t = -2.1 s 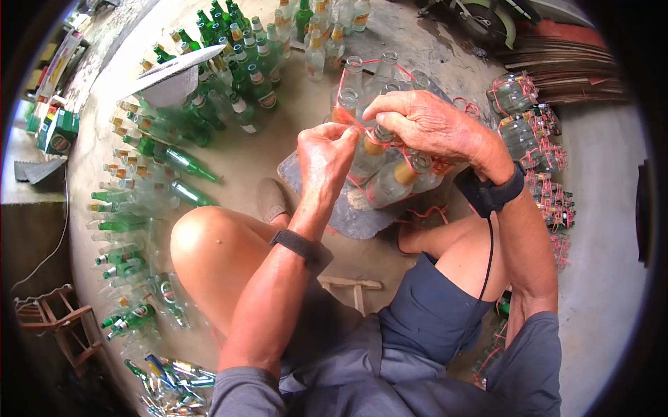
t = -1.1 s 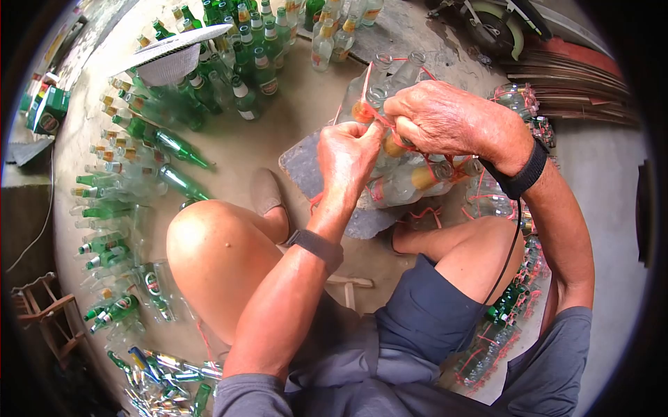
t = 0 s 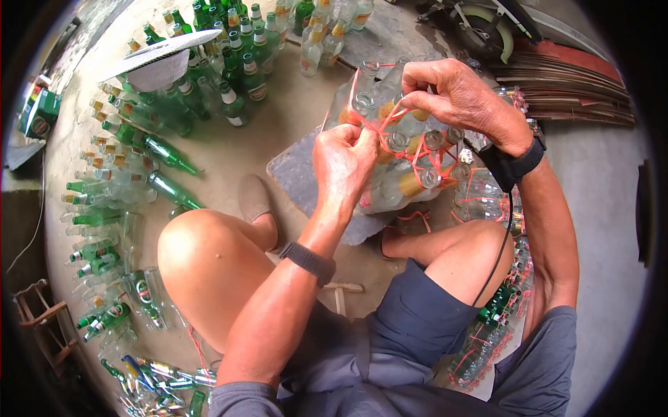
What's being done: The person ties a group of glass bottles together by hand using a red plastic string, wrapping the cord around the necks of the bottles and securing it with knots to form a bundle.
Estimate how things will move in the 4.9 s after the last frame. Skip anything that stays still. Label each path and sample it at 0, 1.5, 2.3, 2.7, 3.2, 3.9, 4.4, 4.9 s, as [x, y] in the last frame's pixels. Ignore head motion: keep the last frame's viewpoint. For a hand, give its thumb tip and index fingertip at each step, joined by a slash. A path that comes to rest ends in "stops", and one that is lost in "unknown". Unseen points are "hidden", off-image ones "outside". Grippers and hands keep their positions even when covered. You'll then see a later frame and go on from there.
bundle of clear glass bottles: [395, 136] [395, 134] [398, 136] [401, 139] [396, 137] [409, 135] [400, 138] [393, 137]
red plastic string: [380, 128] [382, 129] [378, 131] [376, 131] [367, 127] [368, 130] [379, 147] [396, 161]
left hand: [372, 131]/[370, 147] [375, 131]/[379, 143] [365, 137]/[364, 146] [364, 136]/[365, 143] [348, 135]/[347, 140] [350, 137]/[344, 139] [363, 158]/[357, 160] [384, 172]/[374, 175]
right hand: [410, 101]/[421, 94] [402, 85]/[407, 87] [414, 91]/[408, 90] [393, 144]/[401, 127] [396, 143]/[407, 135] [416, 189]/[429, 172] [438, 178]/[447, 164] [448, 166]/[451, 152]

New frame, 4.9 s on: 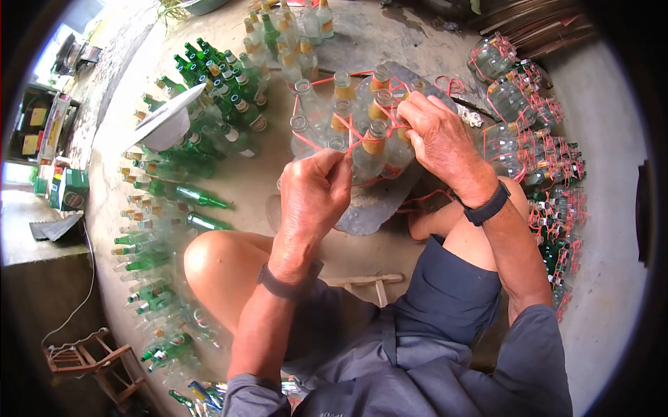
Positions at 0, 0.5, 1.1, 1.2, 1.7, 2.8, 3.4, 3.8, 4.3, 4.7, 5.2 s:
bundle of clear glass bottles: [351, 125] [358, 121] [358, 119] [358, 120] [356, 123] [355, 127] [351, 129] [332, 135] [338, 131] stops
red plastic string: [354, 145] [356, 132] [337, 130] [336, 130] [330, 134] [334, 155] [324, 154] [325, 146] [320, 143] stops
left hand: [345, 158]/[341, 163] [340, 132]/[336, 140] [319, 118]/[316, 118] [317, 119]/[315, 119] [311, 136]/[311, 135] [325, 157]/[321, 157] [314, 160]/[313, 163] [321, 150]/[322, 150] [319, 141]/[323, 154] stops
right hand: [415, 132]/[408, 118] [413, 129]/[402, 121] [411, 132]/[394, 124] [412, 133]/[396, 124] [414, 134]/[404, 125] [419, 124]/[410, 113] [416, 122]/[400, 110] [358, 127]/[336, 122] [339, 130]/[325, 144] [339, 134]/[329, 147] [345, 129]/[339, 124]

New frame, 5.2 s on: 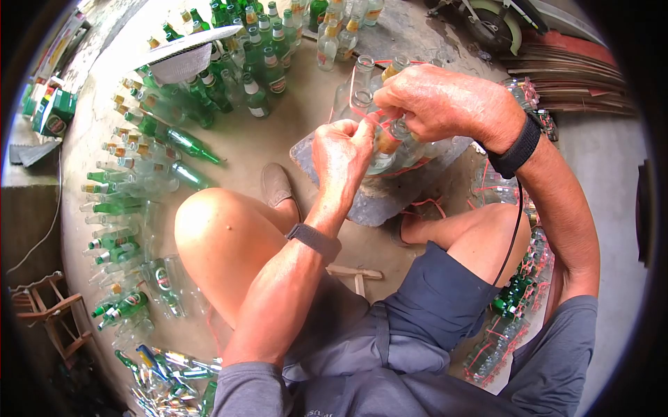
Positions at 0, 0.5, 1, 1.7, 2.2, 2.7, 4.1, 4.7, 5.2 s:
red plastic string: [377, 119] [383, 121] [384, 120] [375, 121] [366, 120] [373, 117] [360, 125] [360, 131] [372, 126]
left hand: [373, 119]/[369, 138] [375, 119]/[371, 139] [373, 125]/[377, 133] [353, 130]/[353, 148] [336, 127]/[338, 148] [346, 104]/[350, 124] [337, 122]/[337, 126] [346, 125]/[337, 130] [367, 129]/[365, 136]
right hand: [411, 118]/[407, 111] [410, 99]/[416, 91] [410, 82]/[421, 75] [412, 85]/[406, 81] [422, 89]/[415, 83] [421, 129]/[424, 119] [349, 148]/[335, 172] [337, 146]/[334, 164] [348, 180]/[351, 185]

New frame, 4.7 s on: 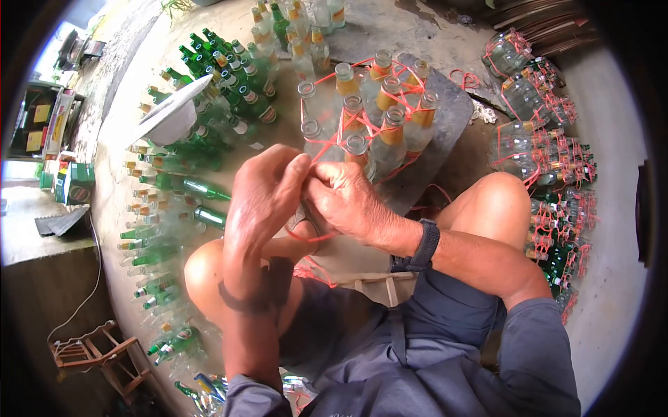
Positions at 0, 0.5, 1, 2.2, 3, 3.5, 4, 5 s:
bundle of clear glass bottles: [365, 117] [365, 117] [365, 116] [378, 116] [382, 117] [381, 118] [381, 118] [388, 114]
red plastic string: [318, 156] [332, 147] [334, 144] [374, 147] [376, 147] [366, 149] [351, 151] [381, 154]
left hand: [300, 157]/[300, 161] [327, 152]/[331, 156] [322, 147]/[323, 153] [359, 140]/[359, 140] [350, 137]/[347, 137] [347, 144]/[341, 141] [347, 155]/[346, 153] [378, 160]/[382, 158]
right hand: [298, 179]/[303, 195] [319, 207]/[326, 209] [354, 164]/[369, 140] [398, 160]/[403, 145] [413, 160]/[415, 136] [414, 158]/[417, 138] [415, 159]/[417, 135] [437, 141]/[432, 119]

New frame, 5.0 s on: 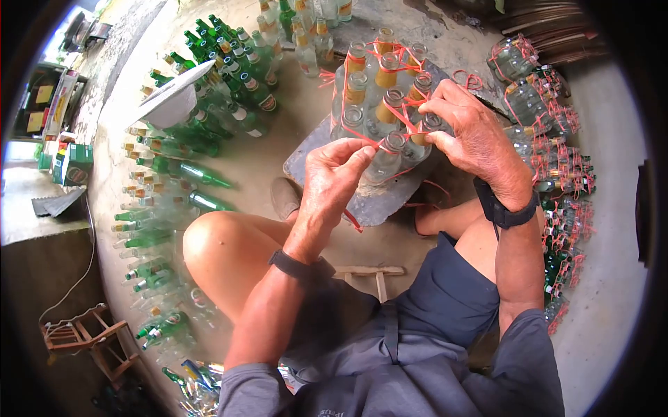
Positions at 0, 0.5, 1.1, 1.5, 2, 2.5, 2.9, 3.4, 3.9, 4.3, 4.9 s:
bundle of clear glass bottles: [386, 106] [374, 111] [366, 109] [362, 105] [366, 106] [367, 106] [373, 107] stops
red plastic string: [376, 145] [380, 142] [368, 134] [372, 133] [377, 129] [381, 131] [383, 131] [383, 132] [383, 135] [380, 135] [366, 137]
left hand: [372, 150]/[376, 148] [372, 141]/[374, 143] [365, 132]/[363, 147] [369, 133]/[365, 149] [367, 134]/[370, 149] [372, 134]/[371, 153] [372, 136]/[375, 144] [371, 137]/[373, 148] [370, 139]/[373, 146] [365, 146]/[367, 159] [351, 152]/[358, 163]
right hand: [434, 135]/[430, 113] [406, 124]/[386, 116] [394, 131]/[372, 137] [399, 130]/[390, 130] [405, 114]/[409, 110] [403, 110]/[416, 101] [402, 89]/[411, 82] [395, 80]/[404, 82] [388, 81]/[396, 83] [399, 85]/[393, 81] [408, 82]/[404, 78]

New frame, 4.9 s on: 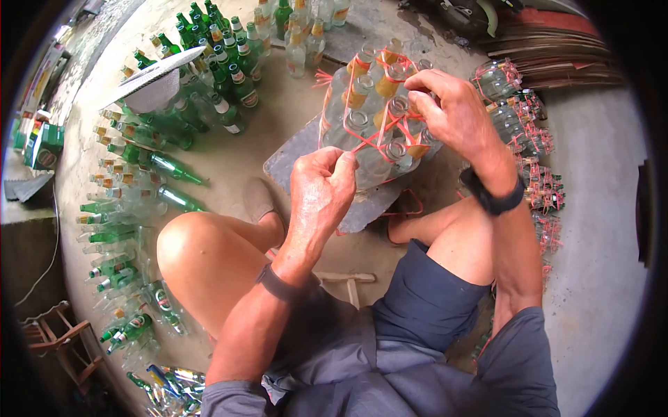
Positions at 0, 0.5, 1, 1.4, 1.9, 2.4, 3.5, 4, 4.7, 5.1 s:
bundle of clear glass bottles: [378, 115] [382, 113] [384, 109] [384, 110] [388, 109] [392, 104] [392, 109] [398, 118] [391, 122] [385, 123]
red plastic string: [366, 144] [363, 142] [364, 140] [362, 142] [373, 139] [378, 132] [357, 130] [387, 137] [392, 153] [385, 154]
left hand: [350, 157]/[354, 169] [350, 149]/[355, 156] [355, 142]/[354, 159] [346, 146]/[343, 161] [362, 143]/[354, 147] [371, 108]/[367, 109] [349, 111]/[344, 112] [380, 132]/[370, 135] [387, 151]/[382, 150] [376, 157]/[371, 156]
right hand: [416, 95]/[411, 91] [379, 158]/[395, 141] [383, 154]/[395, 144] [383, 153]/[396, 145] [385, 153]/[397, 146] [382, 161]/[394, 146] [383, 165]/[395, 143] [427, 154]/[429, 144] [439, 155]/[438, 143] [436, 155]/[434, 141]

